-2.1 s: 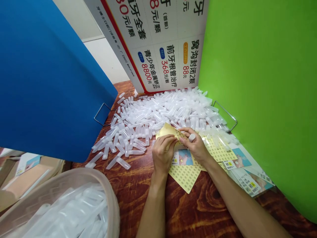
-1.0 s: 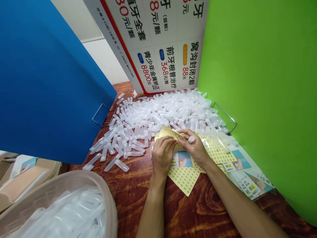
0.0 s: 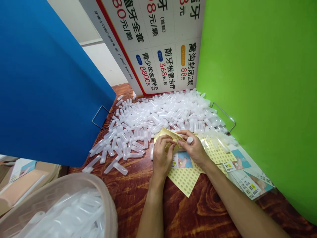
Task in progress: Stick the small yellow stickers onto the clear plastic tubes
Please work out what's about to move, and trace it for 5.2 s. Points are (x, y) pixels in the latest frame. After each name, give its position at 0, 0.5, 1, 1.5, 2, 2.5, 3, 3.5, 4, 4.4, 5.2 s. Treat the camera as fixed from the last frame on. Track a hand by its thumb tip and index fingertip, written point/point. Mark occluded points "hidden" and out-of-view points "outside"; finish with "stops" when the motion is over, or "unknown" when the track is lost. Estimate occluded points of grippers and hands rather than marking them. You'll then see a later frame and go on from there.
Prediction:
yellow sticker sheet: (166, 137) (170, 136) (163, 145) stops
clear plastic tube: (189, 140) (190, 135) (183, 142) stops
left hand: (173, 143)/(174, 143) (172, 142)/(173, 143) (179, 142)/(179, 144) (180, 143)/(180, 144) stops
right hand: (177, 141)/(176, 134) (179, 137)/(182, 127) (179, 139)/(173, 136) (180, 140)/(172, 135) (182, 141)/(172, 137) stops

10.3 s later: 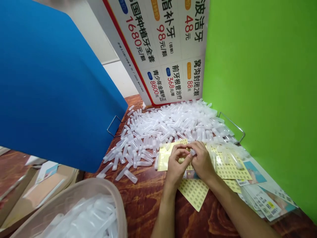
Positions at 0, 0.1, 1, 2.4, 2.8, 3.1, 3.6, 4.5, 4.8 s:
clear plastic tube: (131, 177) (131, 177) (131, 177) (131, 177) (131, 177) (131, 177) (131, 177) (147, 154) (152, 147)
left hand: (191, 154)/(190, 155) (191, 154)/(189, 155) (191, 153)/(189, 155) (190, 152)/(189, 153) (191, 151)/(190, 154) (191, 152)/(191, 151) (175, 148)/(176, 150) (155, 146)/(164, 146) unknown
right hand: (192, 153)/(183, 148) (192, 153)/(183, 148) (192, 153)/(182, 148) (193, 154)/(183, 148) (192, 153)/(183, 148) (194, 155)/(184, 148) (184, 151)/(187, 144) (121, 180)/(122, 184) (149, 156)/(153, 150)

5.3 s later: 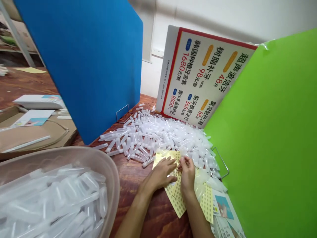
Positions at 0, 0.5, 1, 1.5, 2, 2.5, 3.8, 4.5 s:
yellow sticker sheet: (166, 163) (170, 162) (166, 160) (171, 157) (172, 157) (170, 158) (168, 161) (168, 161)
clear plastic tube: (184, 155) (190, 159) (191, 162) (179, 172) (180, 175) (177, 175) stops
left hand: (177, 180)/(180, 166) (177, 173)/(181, 166) (172, 164)/(174, 164) (174, 159)/(174, 158) (179, 164)/(180, 159) (176, 162)/(177, 162) stops
right hand: (182, 157)/(182, 157) (189, 158)/(189, 159) (194, 158)/(193, 158) (181, 159)/(179, 166) (183, 159)/(183, 170) (180, 160)/(181, 171) (179, 160)/(179, 170) (179, 159)/(179, 170)

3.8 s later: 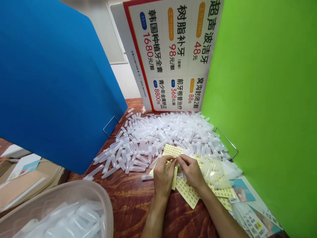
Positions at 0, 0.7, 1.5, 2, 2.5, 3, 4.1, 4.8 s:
clear plastic tube: (182, 172) (183, 172) (183, 172) (183, 172) (183, 172) (183, 173) (183, 172) (185, 158)
right hand: (177, 157)/(181, 167) (177, 157)/(180, 167) (177, 157)/(180, 167) (177, 157)/(179, 168) (177, 157)/(181, 167) (177, 157)/(181, 168) (177, 157)/(179, 166) (190, 150)/(186, 149)

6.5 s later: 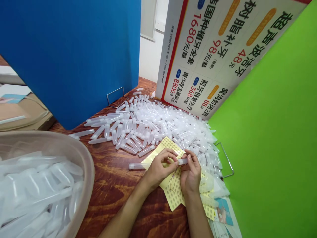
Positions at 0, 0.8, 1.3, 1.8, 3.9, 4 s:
right hand: (188, 155)/(187, 151) (188, 155)/(187, 152) (189, 155)/(187, 152) (188, 155)/(187, 152) (129, 177)/(128, 174) (172, 161)/(174, 157)

